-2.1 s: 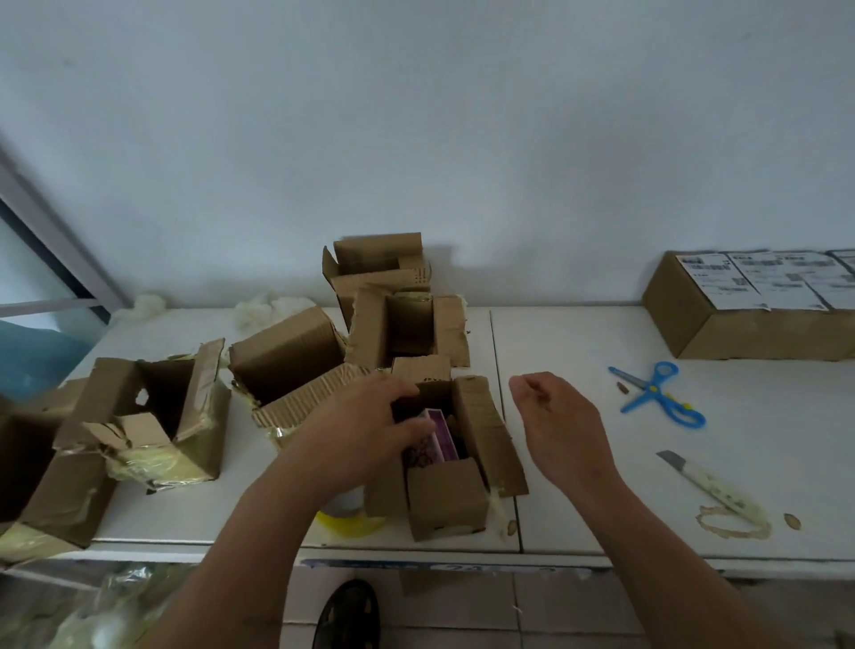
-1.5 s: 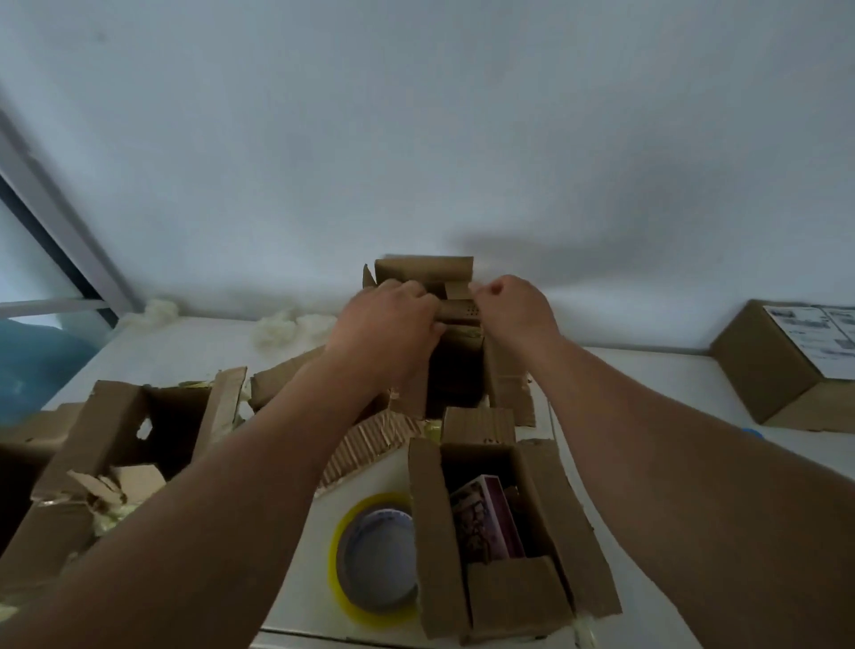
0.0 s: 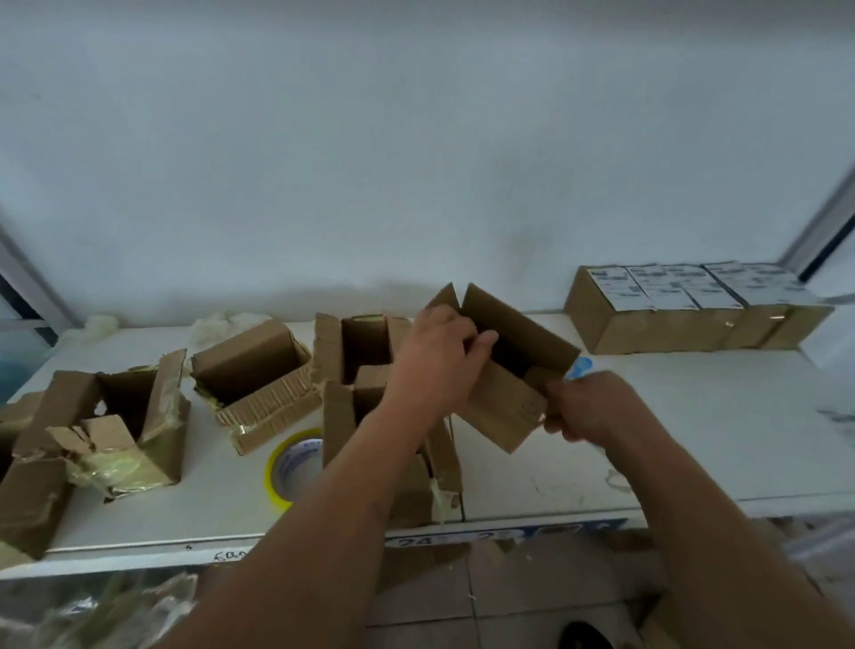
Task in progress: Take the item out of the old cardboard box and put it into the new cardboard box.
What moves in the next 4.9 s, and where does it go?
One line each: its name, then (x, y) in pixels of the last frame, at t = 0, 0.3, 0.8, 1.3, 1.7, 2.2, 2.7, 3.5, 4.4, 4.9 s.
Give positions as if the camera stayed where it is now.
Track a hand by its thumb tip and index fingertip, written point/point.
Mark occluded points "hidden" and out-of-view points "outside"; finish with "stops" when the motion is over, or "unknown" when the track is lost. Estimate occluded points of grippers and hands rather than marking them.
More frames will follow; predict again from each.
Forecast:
small intact cardboard box: (505, 368) (543, 449) (554, 442) (535, 446) (527, 441) (530, 435) (533, 437) (526, 434) (479, 448) (479, 448)
pink product box: (386, 431) (386, 431) (386, 431) (386, 431) (386, 431) (386, 431) (386, 431) hidden (378, 448) (374, 440)
left hand: (491, 326)/(481, 344) (532, 390)/(502, 413) (534, 420)/(523, 408) (500, 409)/(493, 374) (500, 402)/(494, 382) (487, 389)/(488, 369) (484, 384)/(487, 364) (497, 365)/(494, 343) (357, 413)/(364, 394) (347, 412)/(356, 392)
right hand: (546, 391)/(547, 418) (568, 460)/(575, 504) (601, 412)/(621, 429) (593, 427)/(571, 419) (532, 422)/(564, 429) (542, 472)/(545, 419) (528, 482)/(545, 404) (522, 443)/(546, 393) (386, 428)/(394, 433) (375, 440)/(382, 438)

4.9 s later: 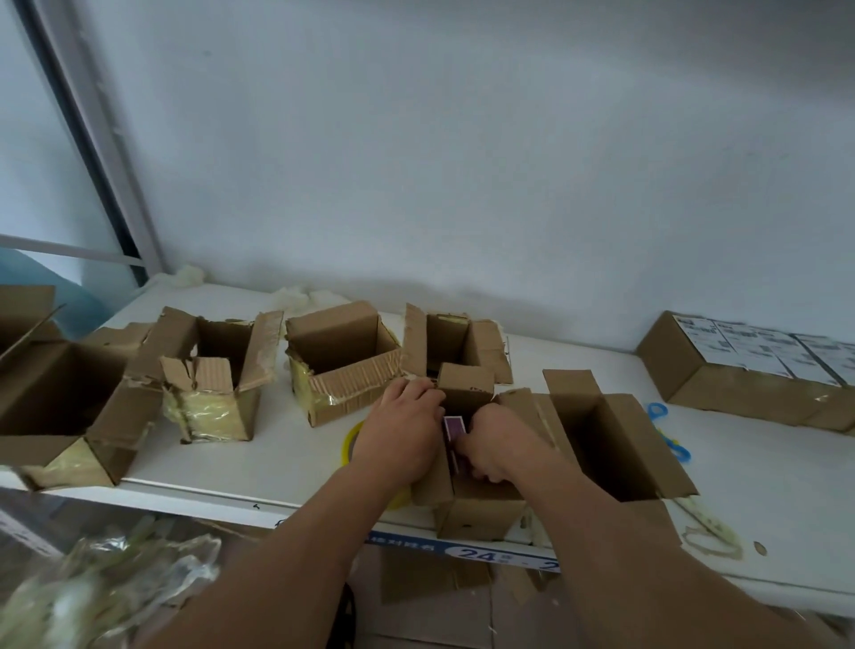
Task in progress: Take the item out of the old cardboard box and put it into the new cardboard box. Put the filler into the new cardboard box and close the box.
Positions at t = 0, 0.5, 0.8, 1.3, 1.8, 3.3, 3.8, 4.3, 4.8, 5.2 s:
small intact cardboard box: (609, 452) (609, 452) (609, 452) (609, 452) (666, 477) (520, 343) stops
pink product box: (454, 439) (461, 434) (476, 419) (606, 415) (619, 448) (612, 471) stops
white cotton filler wad: (290, 298) (290, 298) (290, 298) (290, 298) (290, 298) (290, 298) (290, 298) (290, 298) (289, 309) (285, 317)
left hand: (441, 404)/(446, 387) (445, 400)/(448, 384) (445, 398)/(447, 384) (517, 375)/(513, 376) (588, 435)/(569, 399) (522, 363)/(515, 361) (347, 284)/(340, 289) (257, 271)/(254, 280) (252, 287)/(252, 289) (245, 281)/(242, 289)
right hand: (454, 439)/(459, 439) (463, 438)/(466, 418) (475, 400)/(489, 389) (615, 377)/(622, 374) (613, 418)/(621, 424) (565, 364)/(558, 370) (388, 288)/(388, 299) (318, 281)/(326, 290) (288, 313)/(283, 286) (300, 311)/(282, 305)

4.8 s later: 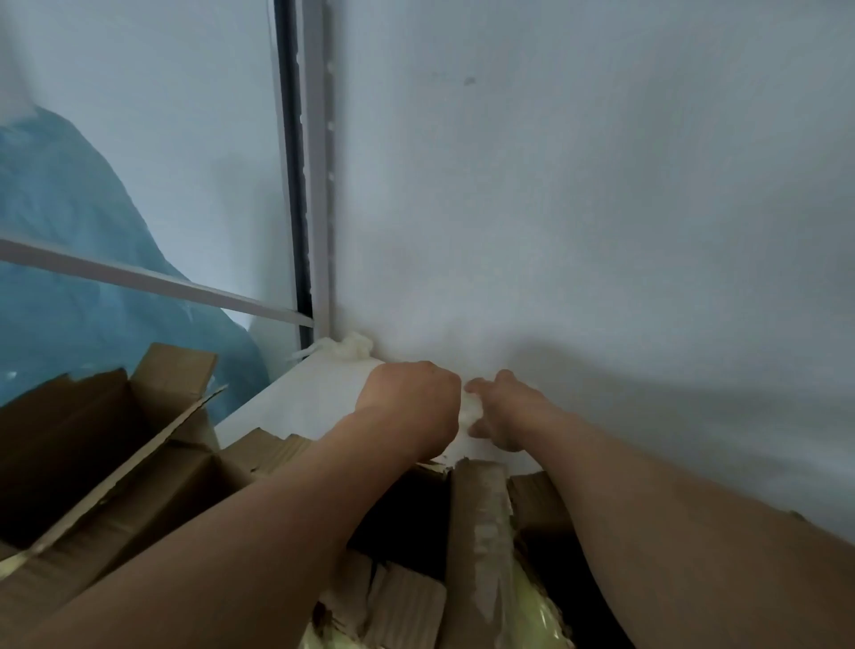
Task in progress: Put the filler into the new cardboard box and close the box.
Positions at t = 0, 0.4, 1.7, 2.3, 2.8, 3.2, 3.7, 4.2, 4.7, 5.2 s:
white cotton filler wad: (470, 418) (470, 436) outside hidden outside outside outside outside hidden hidden
left hand: (445, 392)/(441, 392) (444, 387)/(436, 397) outside/(817, 527) outside outside outside outside outside outside outside
right hand: (471, 427)/(466, 382) (497, 435)/(468, 416) outside unknown

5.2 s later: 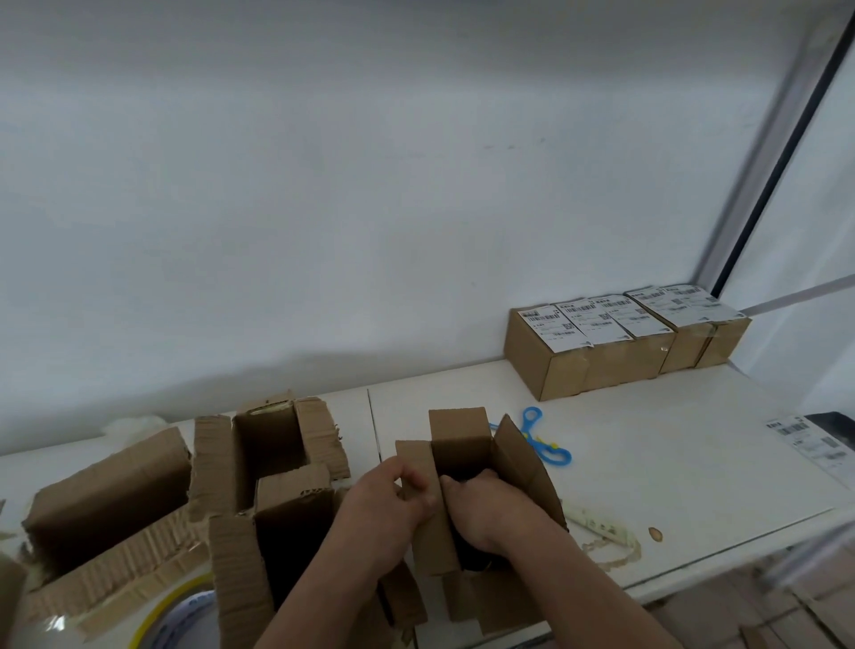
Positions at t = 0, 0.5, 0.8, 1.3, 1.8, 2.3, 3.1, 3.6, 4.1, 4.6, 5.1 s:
small intact cardboard box: (481, 508) (477, 505) (479, 504) (480, 512) (484, 513) (482, 533) stops
pink product box: hidden hidden (452, 497) (471, 510) (476, 520) (469, 524) stops
white cotton filler wad: (135, 428) (135, 428) (135, 428) (135, 428) (135, 428) (135, 428) (91, 427) (117, 409) (145, 390) (411, 466) (482, 504)
left hand: (432, 485)/(428, 479) (429, 486)/(427, 480) (433, 485)/(431, 479) (435, 483)/(433, 476) (440, 467)/(443, 465) (289, 438)/(294, 424) outside/(7, 437) outside/(0, 444) (27, 434)/(40, 421) (296, 435)/(306, 418) (434, 473)/(428, 462)
right hand: (442, 486)/(466, 489) (440, 475)/(461, 473) (454, 491)/(455, 482) (472, 513)/(472, 476) (475, 503)/(474, 476) (363, 425)/(364, 444) (90, 428)/(102, 418) (127, 445)/(124, 435) (120, 373)/(119, 370) (415, 447)/(376, 440) (485, 504)/(471, 488)

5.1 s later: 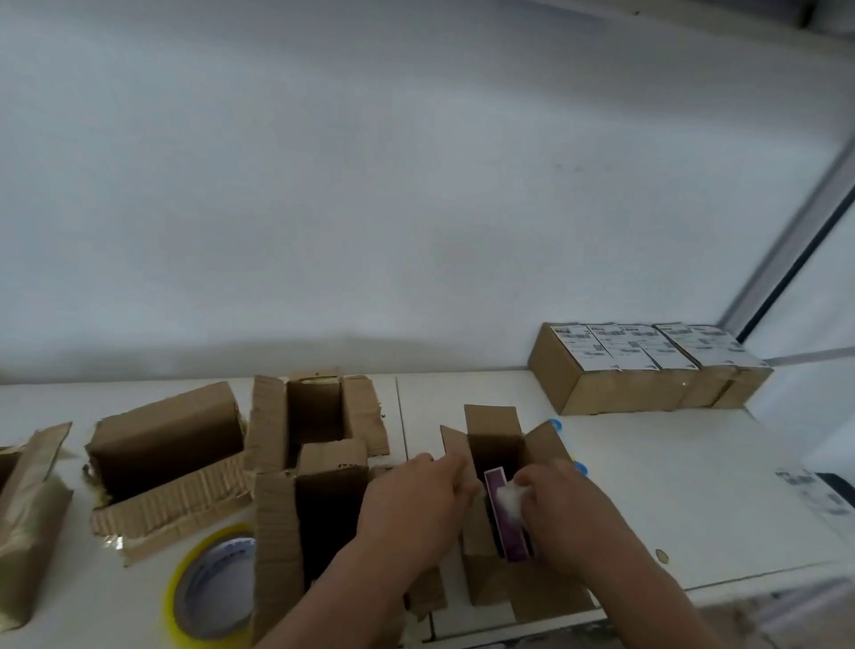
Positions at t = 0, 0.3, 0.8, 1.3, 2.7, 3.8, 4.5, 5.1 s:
small intact cardboard box: (510, 522) (510, 521) (502, 518) (507, 517) (506, 517) (497, 529) stops
left hand: (480, 462)/(471, 452) (474, 465)/(475, 451) (471, 467)/(470, 464) (479, 466)/(475, 458) (482, 386)/(497, 433) (509, 427)/(485, 445) (502, 442)/(478, 460) (504, 440)/(490, 454)
right hand: (520, 499)/(506, 484) (507, 504)/(508, 493) (505, 494)/(504, 496) (526, 497)/(512, 474) (533, 531)/(573, 450) (507, 552)/(526, 479) (504, 531)/(524, 499) (509, 532)/(537, 483)

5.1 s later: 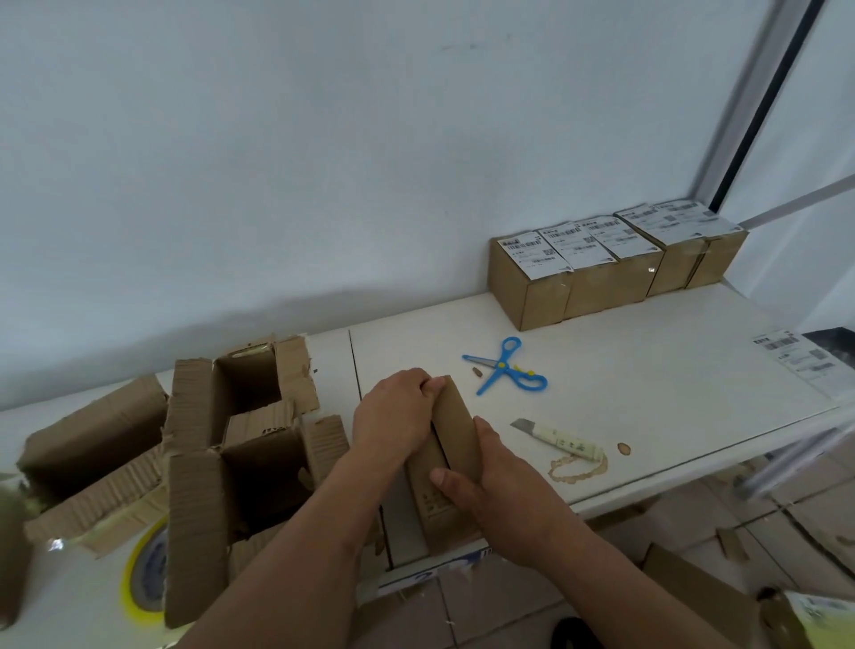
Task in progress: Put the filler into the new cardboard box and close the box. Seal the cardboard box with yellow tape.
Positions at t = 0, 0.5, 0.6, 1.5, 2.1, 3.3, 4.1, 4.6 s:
small intact cardboard box: (445, 462) (438, 459) (426, 460) (443, 469) stops
yellow tape roll: (150, 573) (150, 573) (150, 573) (139, 586) outside (452, 348) (495, 344) (488, 340)
left hand: (436, 371)/(430, 387) (388, 372)/(384, 366) (357, 396)/(355, 385) outside/(40, 626) outside (330, 329)/(398, 338) (467, 359)/(464, 342) (434, 330)/(435, 335)
right hand: (433, 461)/(472, 406) (434, 430)/(434, 394) (422, 435)/(419, 416) outside/(70, 614) outside (504, 340)/(466, 324) (548, 315)/(505, 321) (522, 337)/(536, 357)

